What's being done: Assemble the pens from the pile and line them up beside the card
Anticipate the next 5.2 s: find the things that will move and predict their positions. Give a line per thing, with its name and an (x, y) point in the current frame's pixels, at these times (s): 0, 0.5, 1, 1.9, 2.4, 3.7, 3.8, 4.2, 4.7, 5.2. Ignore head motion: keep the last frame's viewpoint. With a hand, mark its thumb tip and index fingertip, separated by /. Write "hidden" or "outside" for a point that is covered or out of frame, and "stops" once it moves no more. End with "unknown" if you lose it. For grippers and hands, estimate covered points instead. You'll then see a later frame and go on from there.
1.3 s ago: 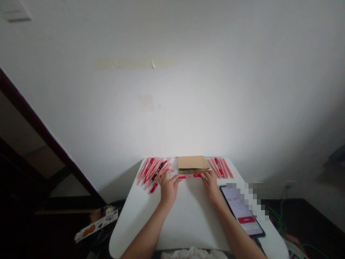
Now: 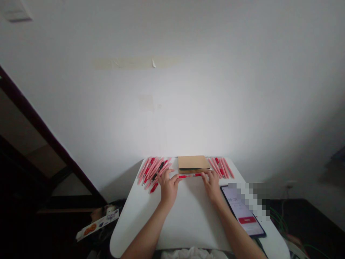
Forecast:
right hand: (202, 174)/(201, 173) (202, 174)/(201, 174) (202, 174)/(201, 175) (202, 174)/(201, 175) (202, 174)/(201, 174) (202, 174)/(201, 175) (202, 174)/(200, 174) (203, 173)/(201, 171) (205, 172)/(203, 171) (209, 172)/(206, 171)

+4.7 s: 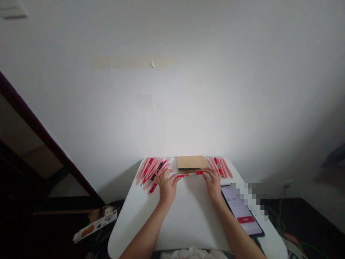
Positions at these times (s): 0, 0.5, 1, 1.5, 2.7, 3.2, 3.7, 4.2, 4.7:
red pen grip section: (181, 176) (179, 176) (178, 179) (176, 177) (172, 178) hidden hidden hidden hidden
clear pen barrel with red clip: (198, 173) (200, 172) (200, 171) (200, 172) (198, 175) (195, 177) (192, 178) stops
red ink refill: hidden (187, 173) (183, 178) (182, 175) (173, 172) hidden hidden hidden hidden
left hand: (178, 177)/(178, 176) (176, 176)/(177, 175) (176, 180)/(176, 179) (173, 180)/(174, 178) (173, 179)/(171, 176) (183, 183)/(183, 181) stops
right hand: (204, 172)/(202, 171) (208, 172)/(205, 171) (208, 172)/(206, 172) (207, 172)/(205, 172) (203, 173)/(202, 173) (199, 175)/(198, 175) (196, 176)/(195, 176) stops

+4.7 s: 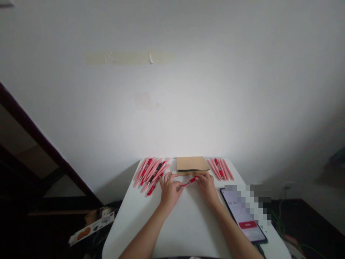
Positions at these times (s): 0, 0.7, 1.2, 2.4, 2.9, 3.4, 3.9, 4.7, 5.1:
small red pen plunger: (184, 185) (178, 180) stops

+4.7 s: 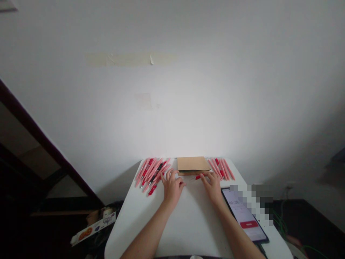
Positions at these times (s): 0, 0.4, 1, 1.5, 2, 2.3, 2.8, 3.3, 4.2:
clear pen barrel with red clip: (198, 177) (197, 178) (196, 181) (193, 180) (191, 180) stops
left hand: (184, 184)/(183, 184) (183, 183)/(183, 182) (189, 189)/(188, 187) (187, 188)/(187, 190) (189, 191)/(189, 190) (189, 191)/(189, 190) (183, 185)/(183, 182) (172, 180)/(170, 182) (173, 178)/(172, 179)
right hand: (201, 175)/(200, 176) (201, 175)/(200, 176) (199, 176)/(198, 178) (198, 176)/(199, 175) (193, 184)/(193, 178) (193, 185)/(191, 179) (196, 181)/(195, 178) (198, 181)/(195, 181) (197, 182)/(195, 181)

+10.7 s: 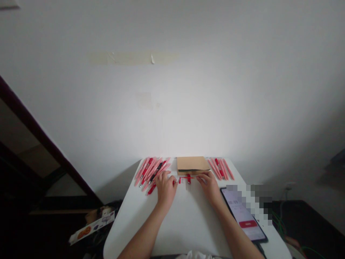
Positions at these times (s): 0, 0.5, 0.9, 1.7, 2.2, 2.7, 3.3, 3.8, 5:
red ink refill: (188, 178) (186, 181) (185, 181) (176, 182) (174, 183) (174, 182) (173, 186) (173, 186) hidden
left hand: (175, 182)/(176, 182) (179, 182)/(180, 180) (179, 182)/(181, 182) (174, 183)/(175, 184) (172, 184)/(174, 183) (173, 183)/(173, 182) (165, 177)/(166, 171) (167, 177)/(168, 172) (178, 181)/(179, 182)

